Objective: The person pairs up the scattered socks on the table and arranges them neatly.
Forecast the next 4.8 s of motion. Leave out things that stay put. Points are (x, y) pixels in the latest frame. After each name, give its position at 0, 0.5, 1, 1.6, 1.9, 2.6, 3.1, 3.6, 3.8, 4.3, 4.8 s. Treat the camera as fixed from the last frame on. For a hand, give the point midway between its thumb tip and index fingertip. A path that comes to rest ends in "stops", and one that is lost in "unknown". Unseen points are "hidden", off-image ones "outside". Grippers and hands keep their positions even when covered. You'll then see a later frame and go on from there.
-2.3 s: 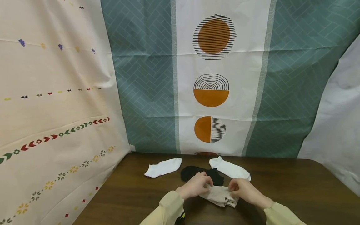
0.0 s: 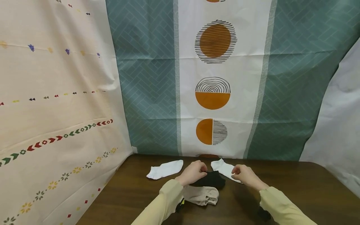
white ankle sock: (227, 169) (227, 169) (227, 169) (232, 172) (232, 172) (232, 172) (233, 164) (232, 169) (231, 176) (230, 190) (233, 209)
left hand: (205, 173) (210, 167) (214, 165) (213, 166) (211, 167) (211, 167) (214, 161) (211, 165) (210, 172) (208, 189) (207, 208)

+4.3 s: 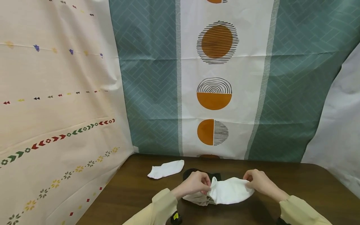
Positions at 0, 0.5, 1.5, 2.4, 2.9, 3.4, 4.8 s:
white ankle sock: (231, 191) (233, 209) (229, 215) (221, 202) stops
left hand: (208, 189) (208, 208) (202, 210) (173, 174) (157, 168) (149, 173) (153, 177)
right hand: (246, 184) (250, 201) (250, 211) (212, 170) (193, 162) (186, 165) (184, 166)

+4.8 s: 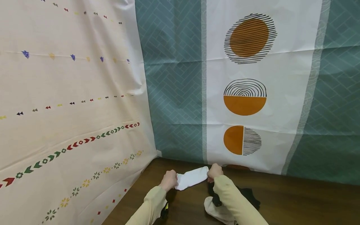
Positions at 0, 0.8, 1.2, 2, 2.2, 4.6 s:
white ankle sock: (191, 178) (199, 176) (210, 176) (241, 192) (253, 205) outside
left hand: (174, 184) (182, 176) (190, 175) (217, 189) (226, 200) outside
right hand: (208, 176) (215, 171) (227, 174) (264, 193) (279, 208) unknown

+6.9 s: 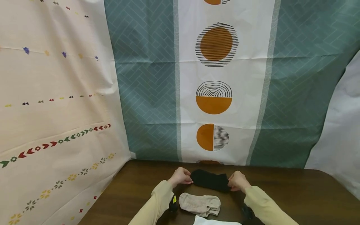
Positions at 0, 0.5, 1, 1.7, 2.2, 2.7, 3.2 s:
beige pair of socks: (200, 204) (200, 204) (200, 204) (210, 201) (216, 195) stops
left hand: (190, 179) (191, 179) (188, 197) (196, 193) (200, 188) (199, 207) (199, 224)
right hand: (229, 185) (232, 181) (220, 197) (223, 198) (233, 194) (236, 215) outside

